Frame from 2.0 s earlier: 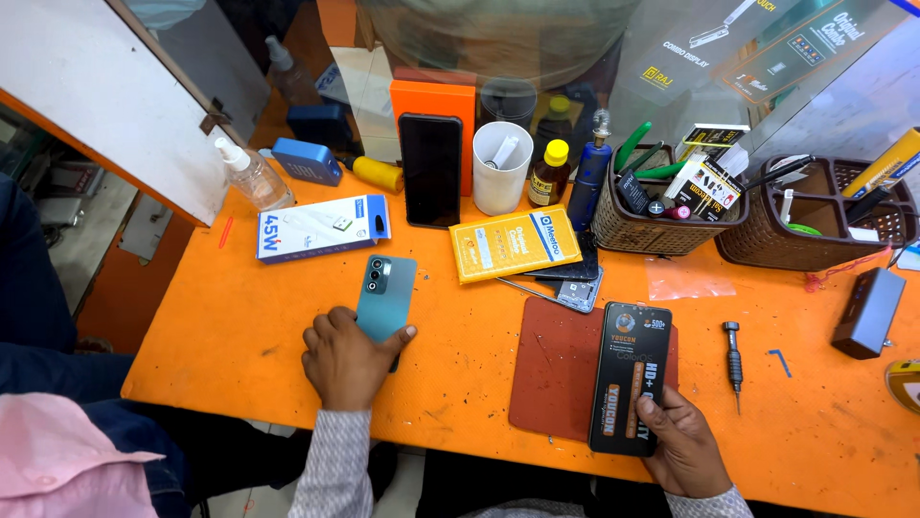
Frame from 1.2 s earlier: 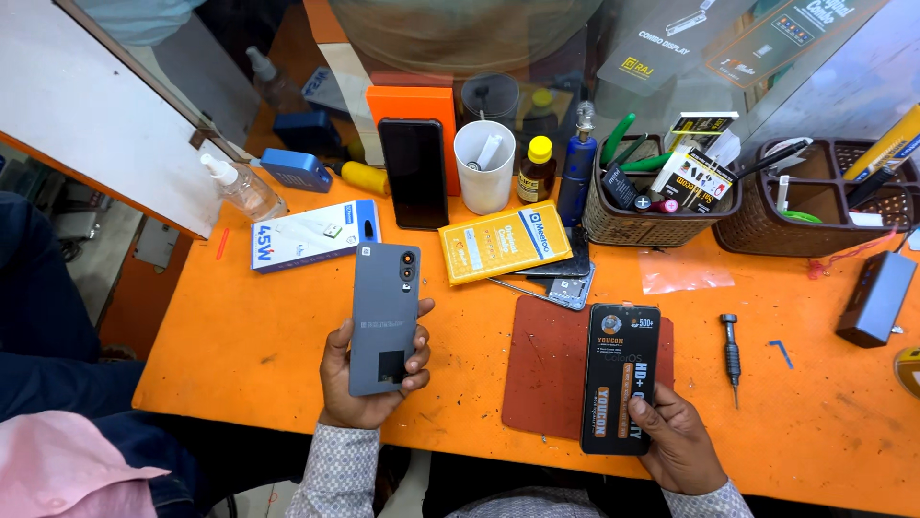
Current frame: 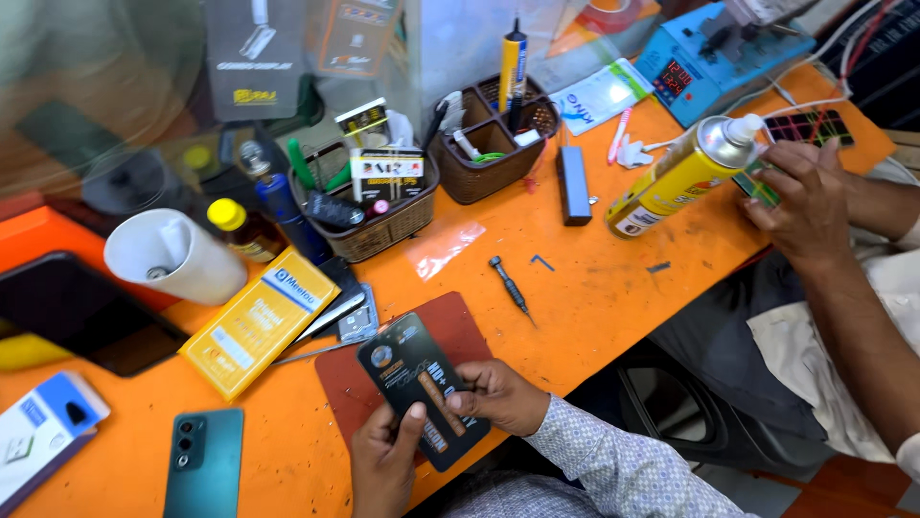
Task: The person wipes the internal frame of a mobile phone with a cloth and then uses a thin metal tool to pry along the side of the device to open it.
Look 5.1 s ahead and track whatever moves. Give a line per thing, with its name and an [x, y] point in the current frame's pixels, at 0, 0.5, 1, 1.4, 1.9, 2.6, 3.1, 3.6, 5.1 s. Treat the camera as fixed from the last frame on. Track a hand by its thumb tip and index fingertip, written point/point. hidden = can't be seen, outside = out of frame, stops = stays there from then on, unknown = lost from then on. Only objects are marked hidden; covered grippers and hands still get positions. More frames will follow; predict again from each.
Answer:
teal-framed phone with printed screen protector: [424, 390] [435, 392] [447, 396] [447, 396] [448, 397] [448, 402] [448, 401] [443, 398] [394, 380]
left hand: [419, 406]/[430, 395] [437, 410]/[435, 400] [459, 412]/[439, 399] [462, 413]/[445, 407] [463, 419]/[446, 412] [460, 424]/[447, 411] [458, 421]/[444, 414] [450, 415]/[431, 396] [388, 429]/[333, 376]
right hand: [453, 396]/[437, 393] [454, 384]/[422, 379] [456, 384]/[420, 387] [459, 388]/[421, 390] [459, 389]/[424, 391] [460, 392]/[423, 390] [459, 390]/[424, 390] [456, 385]/[423, 384] [419, 402]/[421, 383]

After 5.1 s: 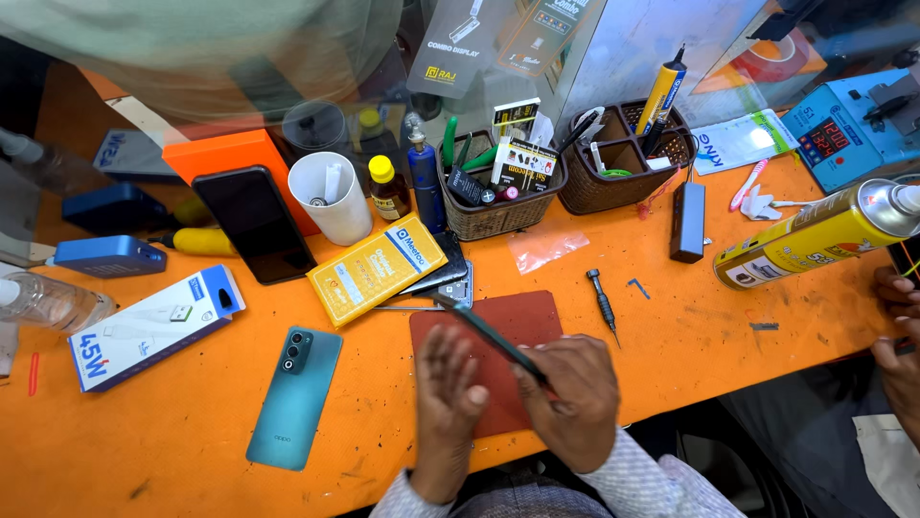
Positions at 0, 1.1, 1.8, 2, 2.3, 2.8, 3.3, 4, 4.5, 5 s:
teal-framed phone with printed screen protector: [499, 342] [459, 320] [462, 325] stops
metal tweezers: hidden [478, 128] [548, 336] [565, 346] [562, 357] [533, 355] [512, 367] [504, 357] [535, 314] [555, 336]
left hand: [482, 386]/[436, 328] [467, 300]/[466, 296] [478, 311]/[468, 306] [481, 315]/[468, 308] [479, 311]/[470, 304] [480, 311]/[471, 304] [483, 310]/[471, 287] [487, 311]/[473, 290] [481, 315]/[469, 304] [482, 316]/[470, 308]
right hand: [516, 370]/[524, 353] [531, 125]/[539, 123] [541, 366]/[543, 353] [556, 373]/[562, 360] [543, 394]/[549, 377] [517, 392]/[521, 371] [507, 396]/[501, 372] [509, 385]/[502, 366] [553, 351]/[561, 342] [658, 218]/[659, 210]

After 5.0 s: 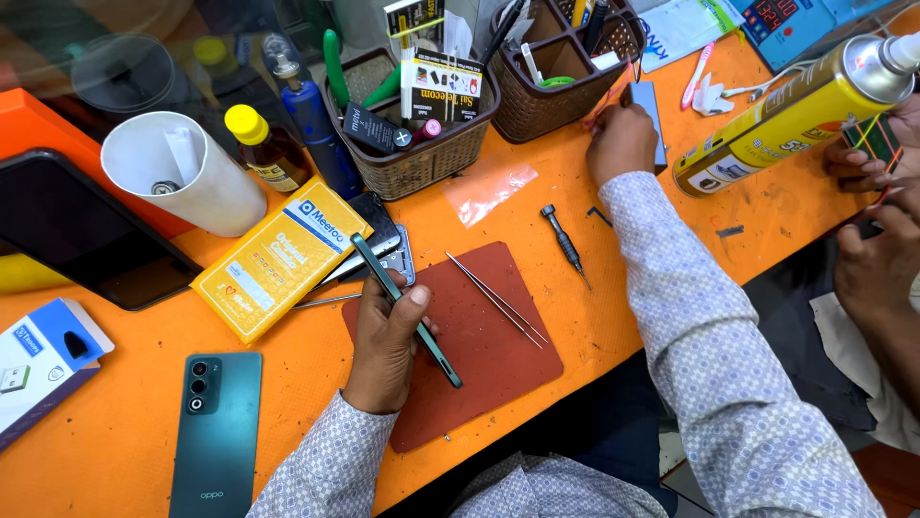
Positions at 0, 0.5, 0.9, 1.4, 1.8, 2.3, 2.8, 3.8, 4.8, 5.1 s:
teal-framed phone with printed screen protector: [407, 309] [453, 281] [498, 211] [497, 205] [496, 205] [495, 205] [495, 204] [463, 284] [392, 299] [395, 296]
metal tweezers: [497, 299] [497, 299] [497, 299] [497, 299] [497, 299] [497, 299] [497, 299] [497, 299] [526, 267] [524, 301]
thin red plastic string: [609, 98] [624, 123] [610, 130] [593, 143] [591, 144] [592, 140] [595, 140] hidden [587, 86] [587, 86]
left hand: [421, 291]/[406, 280] [475, 258]/[451, 243] [528, 185]/[490, 186] [518, 179]/[488, 189] [517, 177]/[489, 187] [518, 177]/[488, 188] [523, 179]/[486, 190] [473, 261]/[470, 249] [403, 281]/[390, 264] [410, 280]/[395, 263]
right hand: [603, 126]/[603, 116] [631, 176]/[634, 169] [599, 201]/[599, 194] [568, 227]/[567, 224] [559, 232]/[566, 225] [551, 234]/[564, 224] [549, 229]/[565, 229] [556, 289]/[562, 265] [522, 316]/[517, 295] [514, 332]/[511, 317]

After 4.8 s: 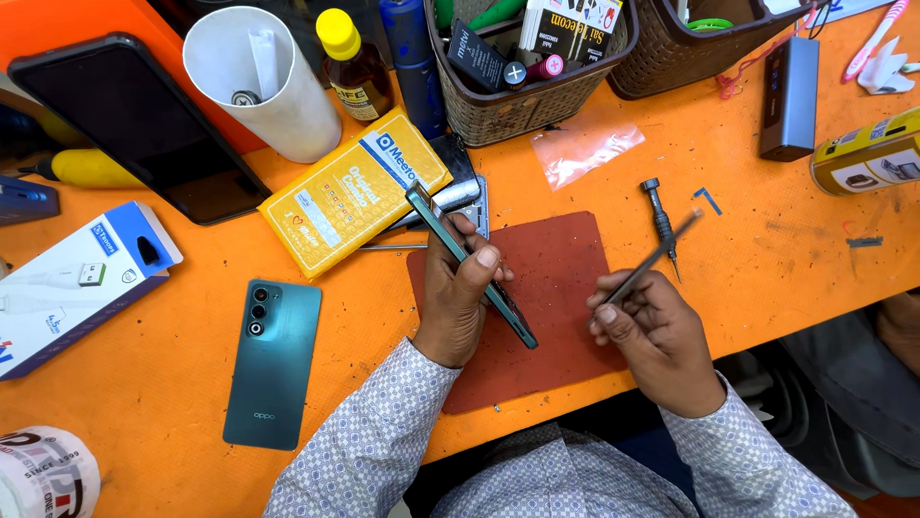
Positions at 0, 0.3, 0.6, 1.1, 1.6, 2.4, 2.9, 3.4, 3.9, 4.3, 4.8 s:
metal tweezers: [647, 265] [634, 303] [665, 319] [664, 373] [637, 391] [626, 396] [634, 388] [662, 379] [648, 382] [625, 390] [627, 390]
left hand: [491, 250]/[473, 227] [501, 252]/[479, 227] [502, 252]/[476, 226] [505, 256]/[475, 226] [506, 257]/[474, 226] [504, 254]/[468, 199] stops
right hand: [605, 311]/[602, 286] [591, 325]/[590, 308] [603, 335]/[605, 315] [581, 362]/[588, 341] [561, 369]/[560, 346] [557, 351]/[559, 347] [557, 339]/[564, 342] [566, 343]/[577, 333] [563, 359]/[569, 341] [565, 363]/[553, 344] [570, 351]/[560, 343]

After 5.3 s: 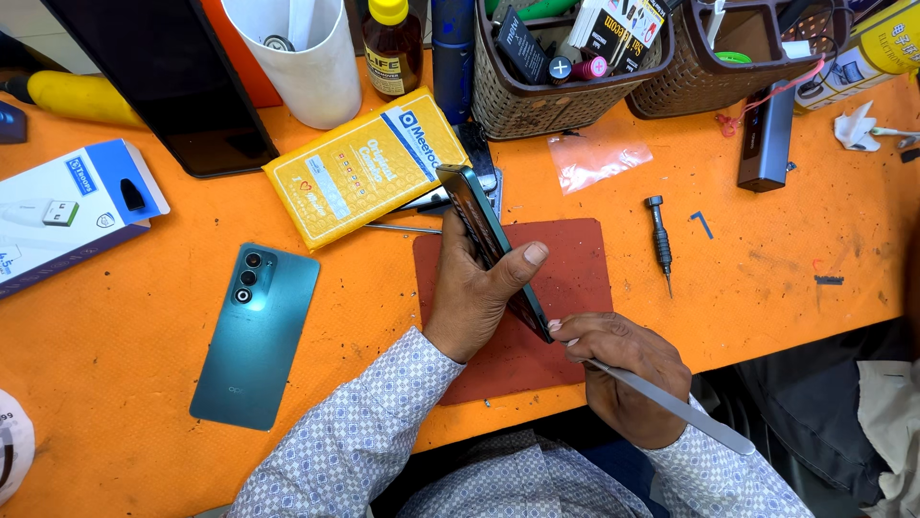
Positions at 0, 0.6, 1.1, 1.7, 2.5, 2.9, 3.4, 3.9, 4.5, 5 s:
metal tweezers: [655, 394] [676, 397] [667, 382] [653, 403] [658, 388] [654, 388] [650, 402] [655, 399] [661, 378] [665, 348]
left hand: [541, 251]/[496, 192] [539, 251]/[492, 190] [529, 247]/[496, 214] [532, 248]/[493, 216] [532, 248]/[496, 213] [532, 247]/[494, 203] [533, 247]/[496, 209] [532, 246]/[495, 213] [531, 247]/[493, 197] [531, 247]/[493, 198]
right hand: [575, 343]/[582, 342] [586, 335]/[596, 341] [583, 349]/[601, 333] [571, 355]/[594, 340] [569, 352]/[585, 334] [569, 354]/[583, 337] [563, 359]/[577, 337] [562, 352]/[576, 334] [563, 332]/[577, 327] [563, 321]/[581, 315]

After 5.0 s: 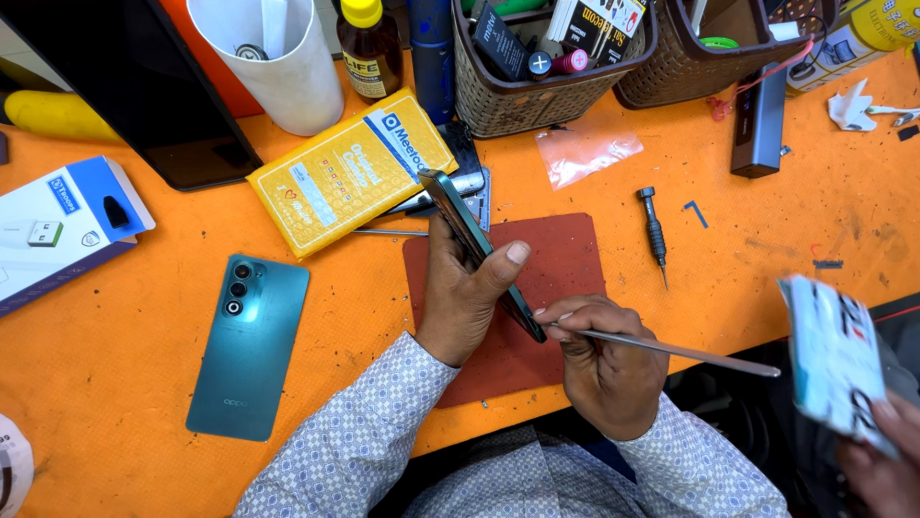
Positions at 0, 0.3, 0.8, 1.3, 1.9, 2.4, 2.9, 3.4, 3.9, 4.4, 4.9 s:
metal tweezers: [658, 347] [663, 337] [659, 363] [641, 379] [620, 314] [628, 313] [665, 386] [644, 388] [622, 408] [596, 404] [589, 403]
left hand: [519, 249]/[480, 200] [520, 250]/[483, 211] [520, 249]/[481, 199] [521, 249]/[479, 199] [525, 251]/[482, 196] [520, 249]/[479, 198] [508, 239]/[478, 219] [506, 237]/[479, 223] stops
right hand: [555, 322]/[572, 315] [558, 320]/[575, 308] [559, 341]/[577, 321] [546, 345]/[559, 330] [553, 316]/[553, 307] [563, 323]/[571, 304] [600, 347]/[605, 326] [575, 355]/[586, 331] [551, 361]/[565, 342] [539, 363]/[540, 353] [535, 359]/[534, 358]

